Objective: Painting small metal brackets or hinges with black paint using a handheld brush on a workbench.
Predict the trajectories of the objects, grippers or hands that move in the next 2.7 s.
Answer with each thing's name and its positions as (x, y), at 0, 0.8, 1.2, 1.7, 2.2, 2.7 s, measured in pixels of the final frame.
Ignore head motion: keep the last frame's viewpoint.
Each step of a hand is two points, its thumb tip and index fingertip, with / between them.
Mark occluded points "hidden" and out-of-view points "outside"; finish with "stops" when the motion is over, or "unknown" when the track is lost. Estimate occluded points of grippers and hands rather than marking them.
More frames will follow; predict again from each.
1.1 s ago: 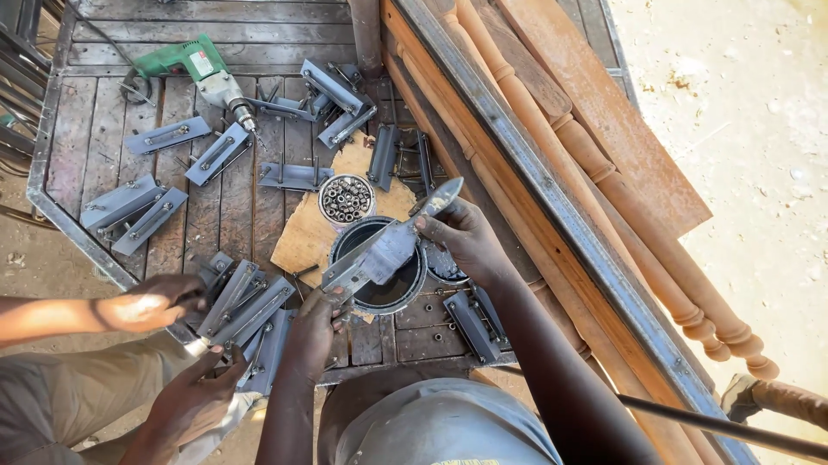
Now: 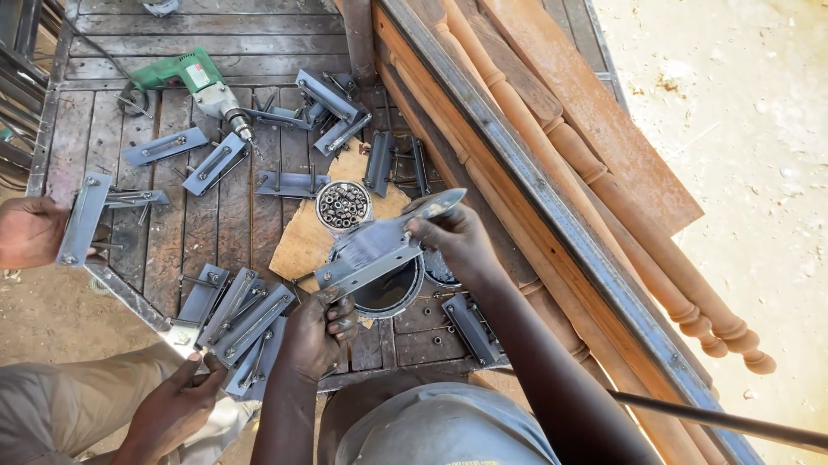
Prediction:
paint brush: (404, 226) (432, 224) (376, 244) (381, 244) (421, 251) (411, 239)
grey metal angle bracket with holes: (365, 265) (333, 268) (298, 274) (299, 275) (329, 260) (335, 267)
left hand: (337, 288)/(343, 300) (313, 281)/(311, 292) (265, 298)/(283, 314) (260, 304)/(285, 308) (290, 283)/(312, 294) (298, 281)/(319, 289)
right hand: (410, 224)/(412, 218) (437, 224)/(438, 212) (365, 254)/(378, 252) (373, 240)/(386, 241) (428, 248)/(428, 246) (417, 247)/(414, 232)

